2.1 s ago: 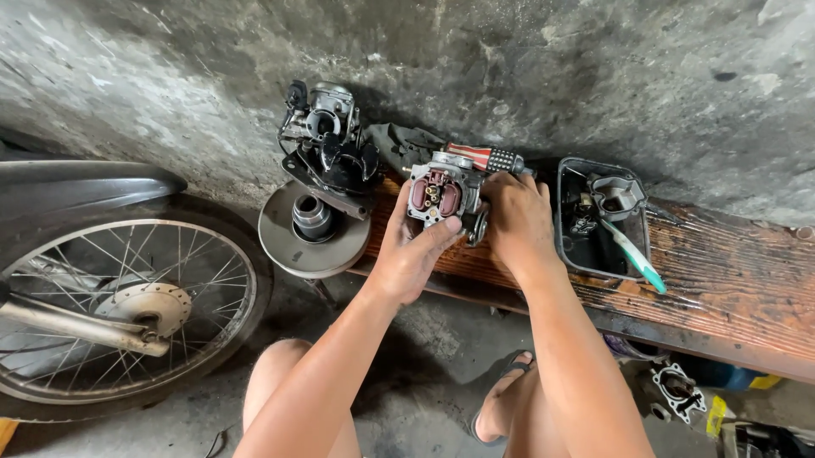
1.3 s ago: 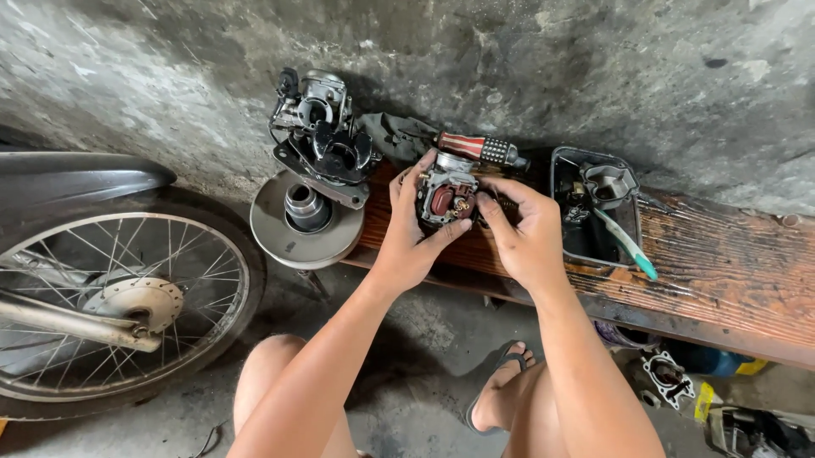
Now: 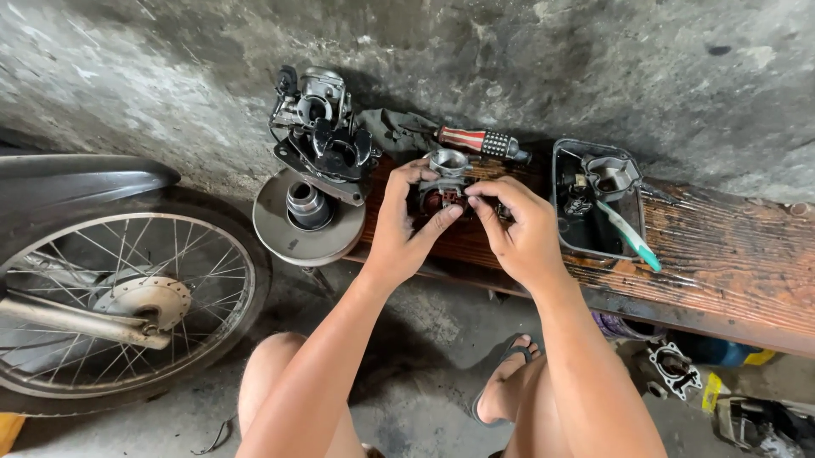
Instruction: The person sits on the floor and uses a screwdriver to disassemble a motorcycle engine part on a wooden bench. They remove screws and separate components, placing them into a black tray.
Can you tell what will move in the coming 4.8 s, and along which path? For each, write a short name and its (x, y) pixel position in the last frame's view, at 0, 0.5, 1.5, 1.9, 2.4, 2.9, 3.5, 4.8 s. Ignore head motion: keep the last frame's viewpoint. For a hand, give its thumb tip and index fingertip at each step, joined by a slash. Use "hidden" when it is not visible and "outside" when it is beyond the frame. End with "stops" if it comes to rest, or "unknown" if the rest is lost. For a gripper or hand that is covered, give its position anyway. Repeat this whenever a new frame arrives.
left hand: (457, 203)/(435, 177) (446, 195)/(444, 176) (449, 199)/(441, 184) (448, 200)/(440, 185) (450, 200)/(440, 184) (448, 200)/(440, 185) (449, 200)/(438, 191) (444, 194)/(444, 194)

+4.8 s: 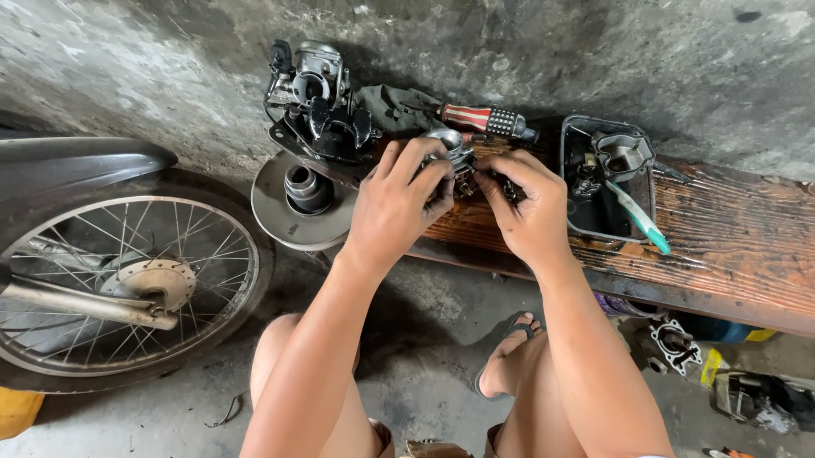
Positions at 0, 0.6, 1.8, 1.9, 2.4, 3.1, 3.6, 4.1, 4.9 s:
thin metal rod: hidden hidden hidden hidden hidden (515, 168) (474, 158) hidden hidden
left hand: (445, 172)/(445, 173) (439, 169)/(441, 172) (450, 173)/(450, 165) (450, 172)/(451, 164) (455, 183)/(444, 155) (446, 169)/(452, 149) (432, 158)/(442, 147) stops
right hand: (478, 172)/(473, 167) (476, 171)/(475, 167) (476, 171)/(476, 165) (476, 170)/(476, 165) (474, 175)/(473, 167) (550, 149)/(549, 150) (524, 160)/(529, 162) (472, 161)/(463, 155) (469, 160)/(460, 153)

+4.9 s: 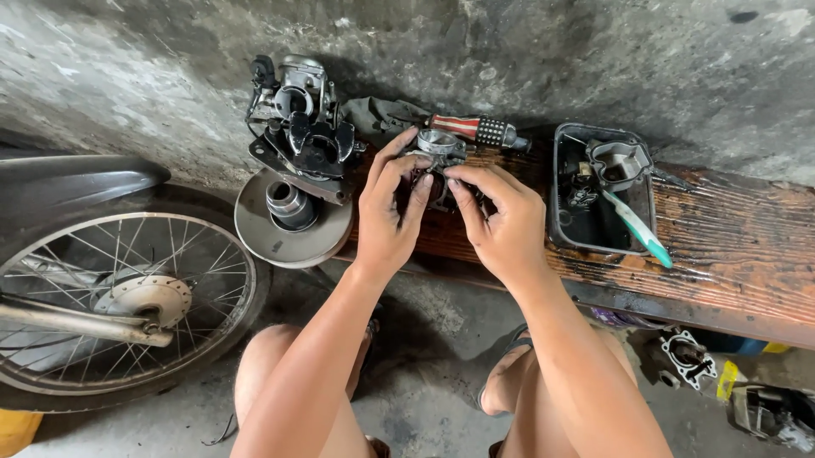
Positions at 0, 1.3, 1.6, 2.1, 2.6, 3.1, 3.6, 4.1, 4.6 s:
thin metal rod: hidden hidden hidden hidden hidden (496, 164) (534, 145) (486, 147) hidden
right hand: (456, 179)/(447, 172) (469, 181)/(461, 178) (471, 181)/(463, 180) (469, 181)/(464, 181) (477, 181)/(466, 180) (516, 168)/(503, 165) (545, 128)/(548, 130) (503, 145)/(493, 143) (484, 173)/(476, 163)

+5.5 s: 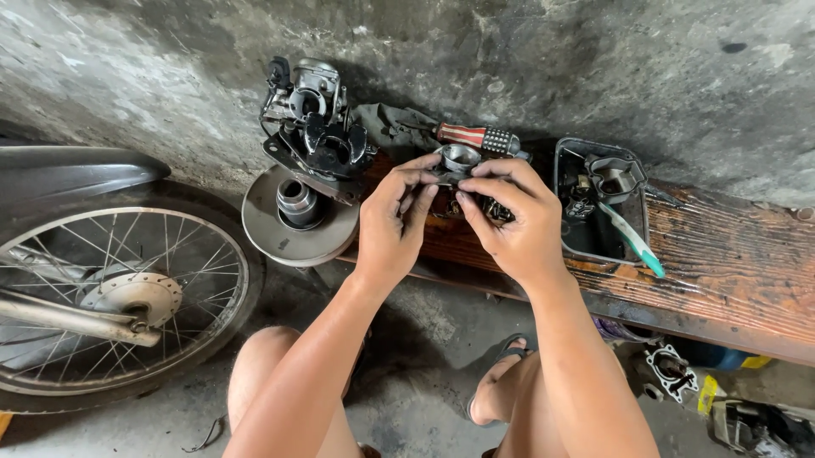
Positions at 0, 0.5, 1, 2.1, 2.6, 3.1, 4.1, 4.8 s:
small float hinge pin: hidden (462, 189) (523, 210) hidden hidden hidden hidden hidden
left hand: (430, 185)/(436, 186) (449, 188)/(456, 181) (472, 221)/(460, 170) (447, 212)/(443, 188) (449, 211)/(444, 190) (444, 215)/(444, 193) (446, 214)/(443, 193) (450, 226)/(450, 163)
right hand: (463, 188)/(463, 182) (472, 192)/(472, 186) (545, 209)/(537, 202) (476, 208)/(479, 197) (477, 209)/(478, 201) (470, 203)/(473, 187) (465, 212)/(474, 182) (468, 212)/(483, 179)

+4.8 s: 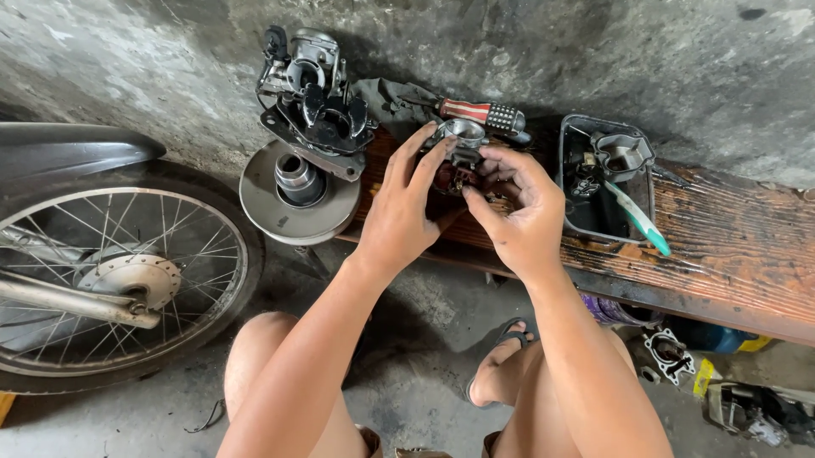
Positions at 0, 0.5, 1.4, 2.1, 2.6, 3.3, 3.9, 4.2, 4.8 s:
dark red carburetor float: (457, 179) (457, 179) (544, 154) (545, 174) hidden hidden hidden hidden hidden
left hand: (449, 204)/(450, 138) (451, 196)/(450, 142) (451, 194)/(446, 140) (460, 191)/(447, 139) (452, 192)/(445, 140) (458, 192)/(444, 139) (448, 202)/(446, 126) (441, 202)/(450, 125) (464, 183)/(444, 127)
right hand: (468, 189)/(484, 155) (470, 184)/(485, 152) (557, 165)/(570, 148) (534, 177)/(538, 155) (467, 189)/(469, 185) (512, 194)/(510, 191) (514, 170)/(506, 161) (483, 191)/(487, 150) (484, 172)/(482, 157)

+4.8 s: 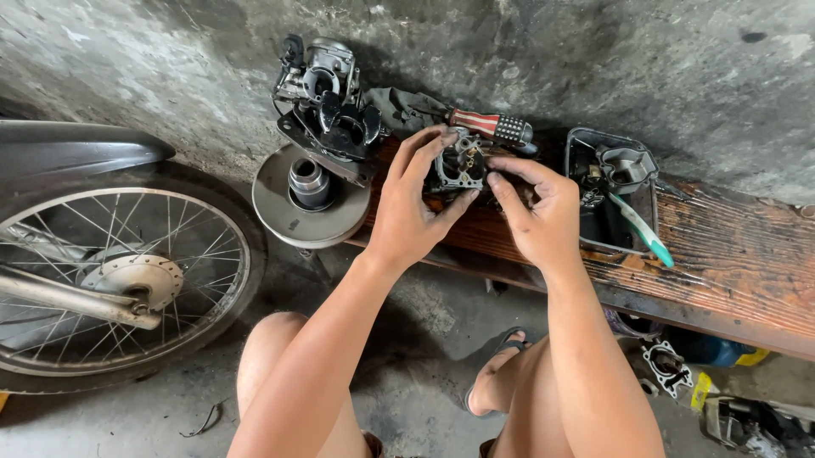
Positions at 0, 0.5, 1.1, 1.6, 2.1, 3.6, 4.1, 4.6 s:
left hand: (474, 188)/(457, 133) (459, 184)/(453, 147) (474, 190)/(446, 140) (479, 202)/(436, 140) (479, 218)/(442, 135) (470, 186)/(466, 146) (483, 208)/(444, 129) (462, 196)/(430, 139)
right hand: (493, 178)/(491, 164) (478, 181)/(480, 163) (486, 181)/(487, 164) (483, 182)/(483, 167) (481, 206)/(498, 164) (451, 199)/(492, 159) (477, 196)/(516, 152) (462, 233)/(479, 157)

